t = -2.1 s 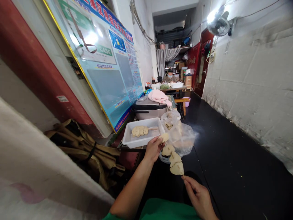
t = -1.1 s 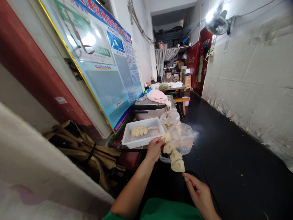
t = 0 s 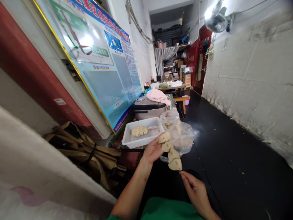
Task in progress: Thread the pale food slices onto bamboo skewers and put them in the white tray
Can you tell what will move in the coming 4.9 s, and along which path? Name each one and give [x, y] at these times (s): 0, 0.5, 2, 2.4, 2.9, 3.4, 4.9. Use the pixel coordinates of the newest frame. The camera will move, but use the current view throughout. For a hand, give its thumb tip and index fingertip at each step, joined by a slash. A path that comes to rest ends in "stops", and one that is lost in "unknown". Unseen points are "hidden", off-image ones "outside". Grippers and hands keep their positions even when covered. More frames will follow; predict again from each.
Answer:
bamboo skewer loaded with pale slices: [172, 154] [171, 154] [169, 156] [170, 153] [161, 149] [140, 150] [141, 137]
left hand: [160, 137]/[164, 134] [157, 137]/[164, 133] [159, 141]/[164, 140] [159, 142]/[163, 140] [161, 153]/[164, 149] [140, 159]/[142, 154] [142, 165]/[146, 163]
right hand: [183, 176]/[179, 172] [182, 177]/[177, 173] [181, 178]/[176, 174] [182, 175]/[177, 170] [172, 167]/[168, 165] [154, 152]/[153, 157] [147, 130]/[147, 129]

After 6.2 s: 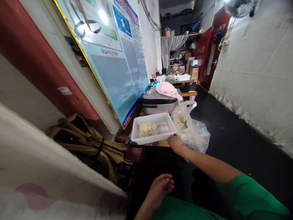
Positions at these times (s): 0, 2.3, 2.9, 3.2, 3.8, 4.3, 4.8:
thin bamboo skewer: hidden [225, 199] [197, 165] [190, 175] [190, 174] [191, 173] [191, 172]
round pale food slice: hidden [186, 117] [174, 148] [170, 151] [175, 154] [179, 155] [180, 154]
left hand: [170, 179]/[171, 177] [193, 121]/[191, 120] [173, 142]/[172, 141] [173, 146]/[171, 144] [178, 152]/[177, 149] [182, 153]/[182, 150] [185, 152]/[184, 150]
right hand: [167, 143]/[168, 139] [220, 187]/[220, 190] [204, 174]/[197, 170] [193, 181]/[184, 173] [195, 181]/[186, 175] [196, 180]/[187, 174] [197, 179]/[190, 173]

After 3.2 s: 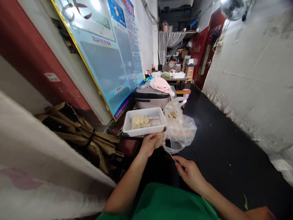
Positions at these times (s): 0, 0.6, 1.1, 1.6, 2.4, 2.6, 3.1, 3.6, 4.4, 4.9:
thin bamboo skewer: [174, 159] [174, 159] [175, 159] [176, 158] [177, 157] [177, 157] [179, 155] [179, 154] [183, 155] [185, 161]
round pale food slice: [158, 141] [163, 143] [167, 144] [167, 143] [171, 143] [172, 143] [173, 143] [175, 142] [180, 144] [179, 141]
left hand: [162, 136]/[160, 134] [166, 141]/[165, 139] [169, 142]/[169, 140] [171, 141]/[171, 140] [175, 141]/[174, 140] [177, 142]/[175, 141] [176, 140]/[176, 139] [178, 143]/[178, 140] [182, 145]/[183, 139] [181, 138]/[180, 137]
right hand: [176, 163]/[169, 158] [178, 164]/[171, 161] [179, 164]/[172, 159] [180, 163]/[175, 159] [182, 163]/[177, 158] [181, 163]/[177, 158] [183, 162]/[179, 157] [183, 162]/[179, 157] [183, 156]/[179, 157] [190, 172]/[184, 171]

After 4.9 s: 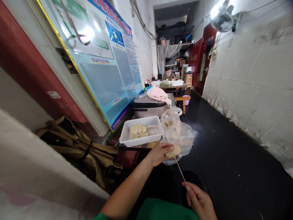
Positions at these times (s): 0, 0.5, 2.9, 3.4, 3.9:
thin bamboo skewer: [181, 172] [186, 168] hidden hidden [199, 158]
round pale food slice: [173, 151] [184, 157] hidden hidden [201, 167]
left hand: [174, 147]/[175, 146] [186, 154]/[186, 155] unknown
right hand: [185, 186]/[180, 184] [189, 180]/[183, 177] unknown

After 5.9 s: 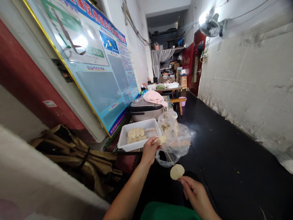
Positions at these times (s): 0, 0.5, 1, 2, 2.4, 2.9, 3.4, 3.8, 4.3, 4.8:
round pale food slice: [177, 172] [177, 171] [178, 170] [180, 170] [180, 167] [175, 168] [175, 167] [176, 164] stops
oval pale food slice: [161, 141] [161, 141] [164, 141] [166, 143] [168, 142] [166, 143] [169, 147] [171, 153] stops
left hand: [161, 140]/[159, 138] [161, 140]/[159, 139] [163, 141]/[161, 140] [166, 142]/[164, 142] [163, 140]/[164, 140] [163, 141]/[165, 140] [166, 144]/[167, 144] [170, 150]/[171, 150] [170, 151]/[172, 151] [171, 155]/[172, 152]
right hand: [181, 180]/[176, 182] [180, 179]/[175, 179] [181, 178]/[176, 176] [184, 177]/[178, 178] [183, 176]/[178, 175] [178, 175]/[174, 176] [178, 175]/[173, 175] [179, 173]/[174, 171] stops

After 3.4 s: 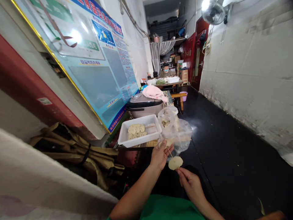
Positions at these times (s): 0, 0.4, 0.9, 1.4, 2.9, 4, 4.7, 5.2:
round pale food slice: [175, 163] [176, 160] [175, 159] [175, 159] [176, 159] [173, 163] [175, 160] [173, 157]
oval pale food slice: [168, 143] [171, 149] [172, 149] [171, 150] [171, 150] [170, 154] [170, 152] [169, 148]
left hand: [166, 140]/[167, 140] [170, 146]/[171, 146] [170, 147]/[172, 147] [171, 151]/[172, 148] [173, 155]/[176, 154] [167, 151]/[170, 150] [173, 156]/[177, 157] [175, 160]/[177, 157]
right hand: [178, 170]/[174, 171] [179, 169]/[174, 166] [178, 167]/[173, 165] [178, 167]/[174, 166] [177, 167]/[174, 169] [175, 170]/[171, 170] [176, 168]/[173, 169] [175, 165]/[172, 168]

